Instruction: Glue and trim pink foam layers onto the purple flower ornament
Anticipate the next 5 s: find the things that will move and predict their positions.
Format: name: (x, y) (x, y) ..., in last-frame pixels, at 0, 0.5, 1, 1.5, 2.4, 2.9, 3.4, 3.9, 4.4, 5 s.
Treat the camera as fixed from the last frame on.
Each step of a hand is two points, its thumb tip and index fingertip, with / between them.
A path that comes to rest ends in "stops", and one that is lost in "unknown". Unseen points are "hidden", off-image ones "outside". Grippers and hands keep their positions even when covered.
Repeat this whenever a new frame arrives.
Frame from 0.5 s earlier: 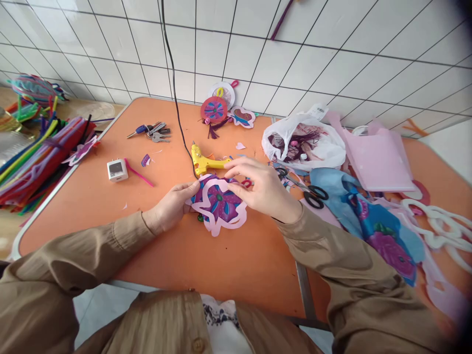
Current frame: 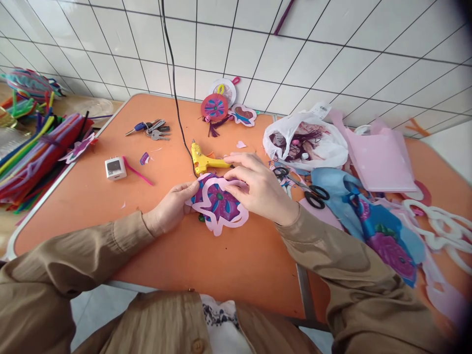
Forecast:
purple flower ornament: (218, 200) (218, 202) (219, 204) (221, 205) (213, 189) (213, 188) (219, 196) (220, 198) (217, 199) (217, 200)
pink foam flower outline: (221, 204) (222, 210) (223, 211) (226, 208) (231, 215) (220, 204) (224, 200) (224, 207) (226, 215) (222, 223)
left hand: (205, 181)/(209, 194) (208, 184)/(208, 200) (208, 186)/(210, 201) (209, 187)/(210, 202) (194, 176)/(200, 190) (196, 180)/(205, 193) (201, 185)/(202, 200) (204, 183)/(204, 197) (199, 186)/(206, 200) (213, 192)/(208, 205)
right hand: (227, 181)/(227, 185) (223, 187)/(226, 189) (223, 186)/(230, 191) (229, 186)/(235, 192) (238, 196)/(247, 201) (228, 188)/(237, 194) (229, 176)/(234, 183) (225, 180)/(231, 186) (229, 184)/(230, 189) (221, 190)/(225, 194)

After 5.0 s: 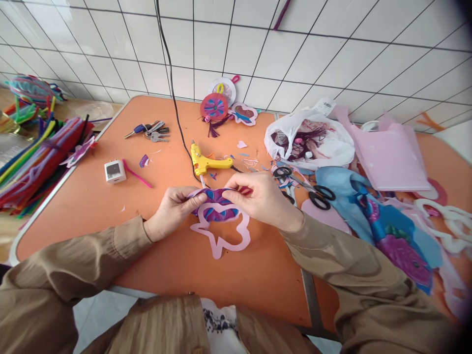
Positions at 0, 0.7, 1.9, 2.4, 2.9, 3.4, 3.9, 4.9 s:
purple flower ornament: (216, 204) (215, 209) (213, 207) (212, 209) (214, 212) (214, 215) (210, 216) (210, 215)
pink foam flower outline: (222, 227) (221, 235) (221, 233) (222, 234) (225, 239) (226, 243) (225, 241) (228, 240)
left hand: (211, 195)/(207, 208) (211, 198)/(204, 212) (208, 204)/(216, 200) (204, 213)/(218, 200) (211, 199)/(198, 218) (208, 194)/(200, 214) (213, 197)/(206, 211) (216, 202)/(201, 215)
right hand: (220, 193)/(224, 197) (218, 196)/(222, 198) (218, 202)/(218, 201) (220, 202)/(214, 206) (220, 192)/(226, 203) (222, 192)/(230, 202) (215, 197)/(224, 206) (215, 197)/(220, 204)

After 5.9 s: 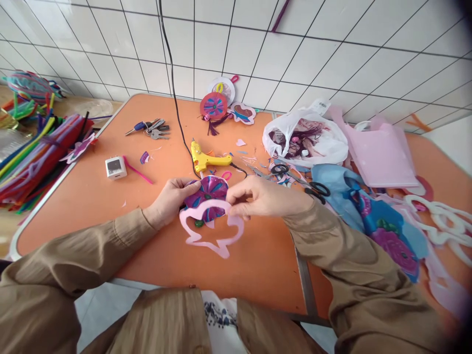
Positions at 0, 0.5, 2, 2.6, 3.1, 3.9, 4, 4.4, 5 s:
pink foam flower outline: (212, 226) (210, 205) (221, 228) (224, 225) (225, 227) (221, 232) (222, 228) (221, 226) (230, 226)
left hand: (208, 182)/(194, 197) (205, 180)/(200, 192) (204, 181)/(196, 201) (204, 179)/(193, 199) (207, 183)/(198, 200) (206, 179)/(199, 196) (208, 182)/(202, 195) (206, 180)/(202, 191) (206, 189)/(211, 191)
right hand: (225, 212)/(232, 215) (220, 187)/(228, 193) (219, 178)/(221, 182) (246, 148)/(241, 167) (221, 178)/(224, 184) (218, 181)/(222, 189) (220, 179)/(224, 187) (222, 175)/(226, 184) (228, 177)/(227, 185)

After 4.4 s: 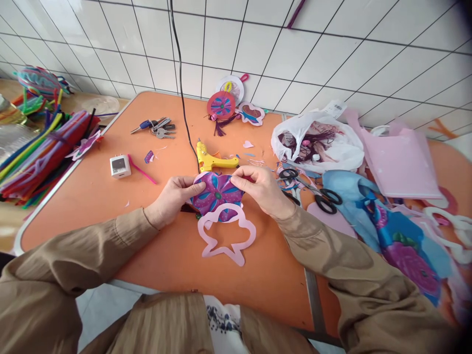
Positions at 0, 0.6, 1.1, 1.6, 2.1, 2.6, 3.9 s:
purple flower ornament: (217, 196) (218, 196) (219, 194) (217, 193) (219, 196) (214, 203) (205, 188)
pink foam flower outline: (226, 233) (237, 234) stops
left hand: (212, 184)/(208, 194) (212, 193)/(217, 195) (207, 200)/(220, 193) (205, 200)/(219, 192) (203, 201)/(217, 199) (211, 185)/(210, 193) (200, 170)/(194, 184)
right hand: (229, 179)/(233, 188) (236, 182)/(235, 190) (239, 186)/(236, 192) (236, 182)/(231, 188) (237, 181)/(229, 183) (234, 185)/(232, 194) (246, 175)/(241, 178)

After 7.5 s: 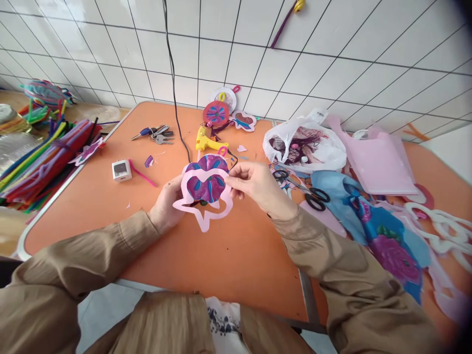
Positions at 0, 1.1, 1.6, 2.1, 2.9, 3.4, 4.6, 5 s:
purple flower ornament: (206, 182) (212, 186) hidden hidden (214, 193) (215, 188) (220, 190) (218, 191)
pink foam flower outline: (204, 198) (212, 188) (212, 190) (215, 190) (215, 195) (218, 187) (223, 186) (222, 190)
left hand: (193, 175)/(197, 179) (198, 184)/(205, 180) unknown
right hand: (221, 180)/(231, 182) (222, 169)/(228, 174) (220, 168)/(229, 172) (220, 168)/(231, 170) (216, 173)/(232, 171) (225, 169)/(235, 161) (230, 167)/(239, 182) (230, 163)/(239, 181)

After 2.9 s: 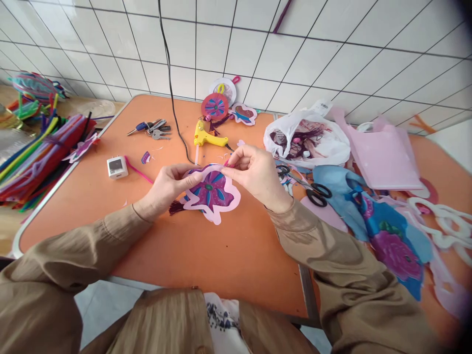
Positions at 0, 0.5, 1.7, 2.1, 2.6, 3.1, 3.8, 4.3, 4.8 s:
purple flower ornament: (212, 190) (213, 185) (218, 187) (216, 189) (215, 186) (215, 184) (218, 180) (217, 174) (215, 176)
pink foam flower outline: (212, 194) (215, 188) (220, 188) (219, 192) (218, 189) (217, 187) (219, 183) (218, 177) (216, 179)
left hand: (206, 175)/(205, 175) (217, 165)/(214, 172) (221, 164)/(219, 172) (220, 166)/(217, 174) (220, 163)/(215, 172) (219, 160)/(213, 171) (219, 159)/(209, 174) (213, 152)/(214, 168) (217, 158)/(215, 170)
right hand: (214, 169)/(231, 167) (223, 165)/(234, 157) (228, 163)/(238, 179) (228, 159)/(237, 177) (225, 164)/(236, 181) (224, 168)/(231, 180) (225, 160)/(236, 176) stops

